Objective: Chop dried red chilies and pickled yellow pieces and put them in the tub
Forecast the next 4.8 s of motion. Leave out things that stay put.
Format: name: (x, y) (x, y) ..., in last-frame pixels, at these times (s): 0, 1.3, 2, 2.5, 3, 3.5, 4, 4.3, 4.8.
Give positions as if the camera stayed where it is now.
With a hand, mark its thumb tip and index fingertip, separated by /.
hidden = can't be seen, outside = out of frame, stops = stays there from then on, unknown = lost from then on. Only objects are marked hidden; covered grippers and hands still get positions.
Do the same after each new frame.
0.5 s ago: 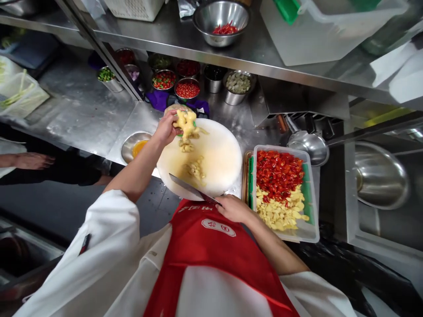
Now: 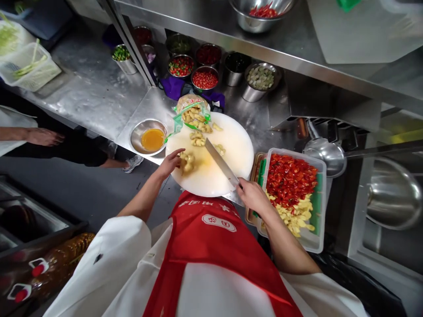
steel cleaver with black handle: (223, 165) (209, 169) (209, 170) (206, 169) (202, 167) (199, 166) (196, 164) (191, 160) (190, 160)
knobby pickled ginger cluster: (187, 161) (198, 139) stops
left hand: (180, 157)/(184, 149) (199, 168)/(200, 166) (198, 168)/(199, 167) (197, 169)/(199, 167) (196, 168)/(197, 167) stops
right hand: (237, 186)/(237, 188) (223, 191)/(224, 191) (222, 191)/(223, 191) (222, 193)/(223, 192) (220, 192)/(220, 192) (222, 196)/(221, 194) (217, 189)/(217, 189) (210, 184)/(212, 183) (209, 183)/(211, 183)

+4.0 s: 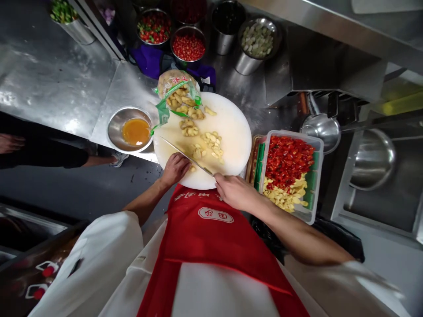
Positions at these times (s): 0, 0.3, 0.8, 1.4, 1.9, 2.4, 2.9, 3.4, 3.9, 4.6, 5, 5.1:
steel cleaver with black handle: (190, 159) (184, 154) (183, 154) (197, 164) (199, 167) (197, 160) (187, 159) (198, 166) (203, 158) (203, 163) (213, 168) (216, 172)
pile of pickled ginger slices: (212, 144) (212, 144) (212, 144) (212, 144) (212, 144) (212, 144) (212, 144) (212, 144) (208, 146) (204, 154) stops
right hand: (217, 184)/(217, 183) (209, 178)/(210, 177) (208, 178)/(209, 177) (219, 187)/(219, 187) (219, 188)/(219, 187) (219, 183)/(219, 182) (217, 185)/(217, 183) (219, 186)/(220, 184) (226, 179)/(227, 179) (228, 185)/(227, 184) (228, 183)/(223, 181) (229, 182)/(223, 181)

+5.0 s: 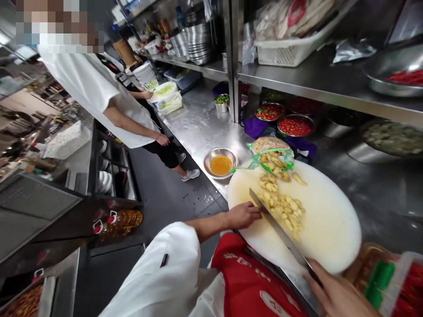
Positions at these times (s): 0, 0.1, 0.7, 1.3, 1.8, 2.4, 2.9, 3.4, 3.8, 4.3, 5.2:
steel cleaver with black handle: (284, 236) (287, 244) (273, 225) (268, 218) (269, 224) (260, 212) (263, 221) (259, 216) (258, 217) (260, 220) (252, 211)
right hand: (303, 270)/(293, 263) (304, 270)/(292, 263) (301, 268)/(298, 267) (298, 267)/(298, 268) (291, 261)/(289, 260) (288, 259)/(287, 258) (288, 261)/(287, 261) (284, 258)/(283, 258) (284, 259)/(283, 259) (284, 261)/(283, 260) (273, 252)/(272, 250)

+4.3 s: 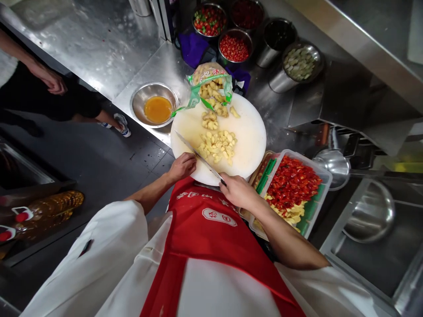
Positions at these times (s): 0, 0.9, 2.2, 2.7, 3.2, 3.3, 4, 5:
steel cleaver with black handle: (202, 159) (194, 154) (194, 155) (194, 156) (195, 155) (194, 152) (228, 163) (212, 182)
pile of pickled ginger slices: (218, 144) (218, 144) (218, 144) (218, 144) (218, 144) (218, 144) (229, 144) (216, 143)
left hand: (195, 164)/(198, 162) (194, 166)/(197, 164) (193, 169)/(196, 167) (193, 168)/(197, 165) (193, 167)/(197, 166) (193, 166)/(197, 165) (234, 164)/(240, 147) (209, 124)/(215, 115)
right hand: (220, 183)/(220, 183) (213, 180)/(212, 179) (211, 182)/(211, 181) (212, 182)/(211, 182) (212, 183)/(211, 182) (211, 178)/(209, 177) (240, 189)/(224, 176) (240, 220)/(227, 200)

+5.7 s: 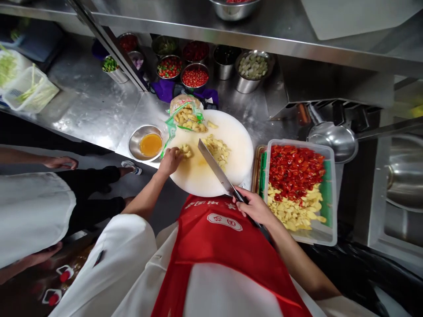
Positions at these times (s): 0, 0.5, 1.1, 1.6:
steel cleaver with black handle: (218, 170) (213, 166) (216, 172) (219, 179)
small pickled ginger knob: hidden (175, 160) (196, 175) (197, 174)
left hand: (182, 155)/(179, 149) (179, 155)/(177, 155) (195, 165)/(198, 163) (212, 124)/(217, 123)
right hand: (237, 204)/(229, 186) (229, 200)/(223, 183) (236, 198)/(230, 192) (238, 207)/(233, 199)

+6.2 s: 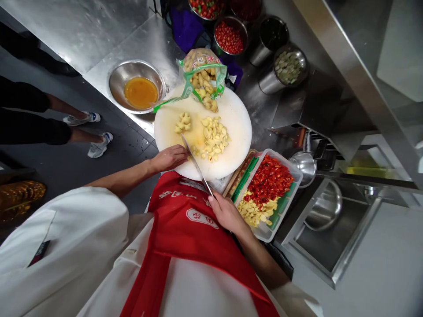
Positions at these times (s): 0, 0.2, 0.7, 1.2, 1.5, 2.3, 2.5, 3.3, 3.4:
steel cleaver with black handle: (198, 167) (198, 166) (193, 160) (189, 158) (194, 165) (188, 157) (190, 162) (203, 158) (213, 154)
left hand: (187, 161)/(189, 160) (186, 161)/(188, 159) (185, 161)/(188, 160) (183, 162)/(187, 160) (183, 162)/(185, 161) (182, 163)/(185, 162) (182, 163)/(185, 162) (187, 155)/(186, 158) (194, 150)/(193, 153)
right hand: (211, 194)/(205, 188) (209, 193)/(203, 187) (208, 193)/(202, 187) (204, 188)/(199, 184) (210, 194)/(204, 194) (203, 183)/(200, 190) (210, 189)/(206, 196) (221, 178)/(222, 189) (229, 177)/(231, 187)

